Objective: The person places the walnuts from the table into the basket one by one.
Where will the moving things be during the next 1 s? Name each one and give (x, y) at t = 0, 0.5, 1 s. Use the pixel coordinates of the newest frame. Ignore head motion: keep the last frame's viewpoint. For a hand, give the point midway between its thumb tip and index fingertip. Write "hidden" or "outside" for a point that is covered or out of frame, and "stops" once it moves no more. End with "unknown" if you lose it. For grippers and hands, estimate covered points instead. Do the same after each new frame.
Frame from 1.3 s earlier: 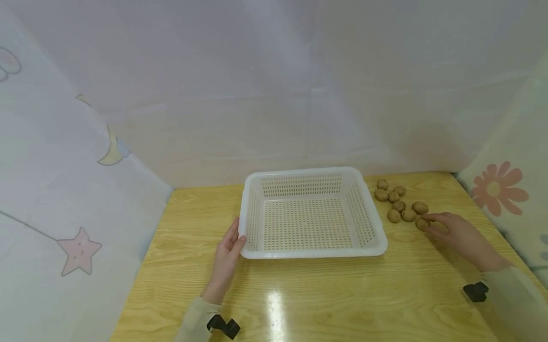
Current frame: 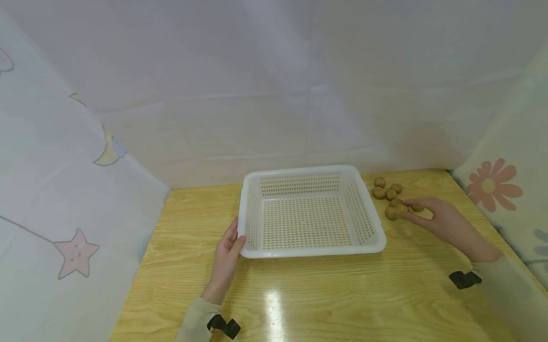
brown walnut: (399, 209) (369, 187) (326, 177)
right hand: (411, 211) (377, 187) (332, 179)

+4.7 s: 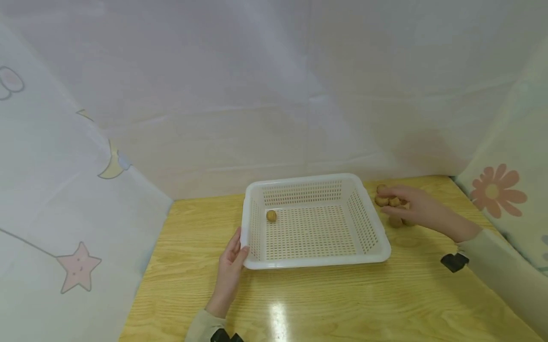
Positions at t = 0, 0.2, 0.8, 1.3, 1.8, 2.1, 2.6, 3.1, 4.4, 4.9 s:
brown walnut: (421, 212) (421, 212) (421, 212) (420, 211) (421, 211) (421, 209) (412, 207) (393, 204) (311, 197) (293, 205)
right hand: (386, 204) (400, 205) (425, 209) (427, 210) (427, 209) (427, 209) (419, 207) (399, 204) (315, 199) (295, 207)

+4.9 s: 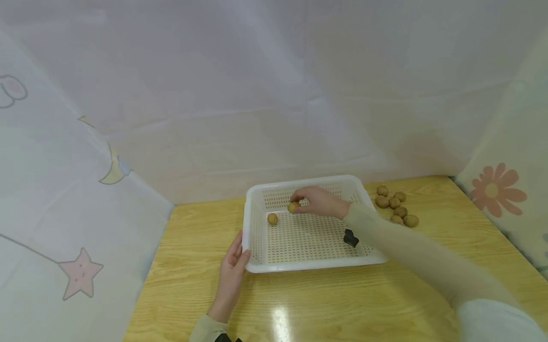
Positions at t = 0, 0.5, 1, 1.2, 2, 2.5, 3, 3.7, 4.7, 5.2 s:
brown walnut: (294, 207) (289, 215) (284, 217) stops
right hand: (296, 210) (291, 217) (287, 218) (288, 216) (305, 208) (327, 206) (357, 206) (402, 209) (417, 220) (417, 218)

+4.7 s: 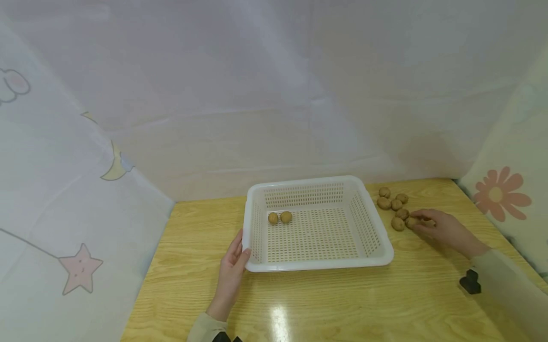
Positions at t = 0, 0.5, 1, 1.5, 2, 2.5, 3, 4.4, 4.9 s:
brown walnut: (413, 222) (413, 220) (403, 214) (381, 205) (345, 197) (316, 195) (303, 205) (301, 216) (301, 216)
right hand: (418, 222) (418, 220) (412, 215) (387, 206) (351, 200) (320, 197) (305, 208) (313, 208) (350, 202)

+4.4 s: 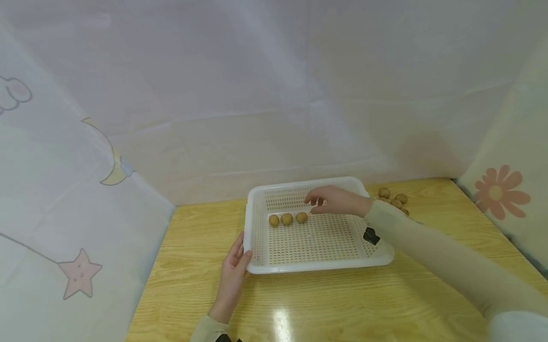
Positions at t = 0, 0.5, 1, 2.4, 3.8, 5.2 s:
brown walnut: hidden hidden hidden (404, 213) (357, 202) (279, 224)
right hand: (314, 209) (351, 203) (392, 204) (408, 215) (364, 205) (285, 227)

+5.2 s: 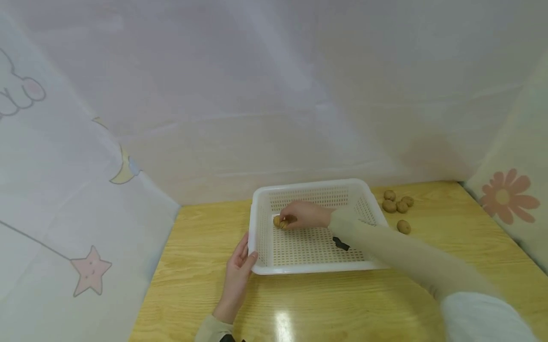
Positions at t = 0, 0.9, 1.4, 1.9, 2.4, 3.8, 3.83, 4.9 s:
right hand: (289, 228) (288, 229) (300, 218) (331, 207) (373, 201) (413, 200) (414, 200) (407, 202)

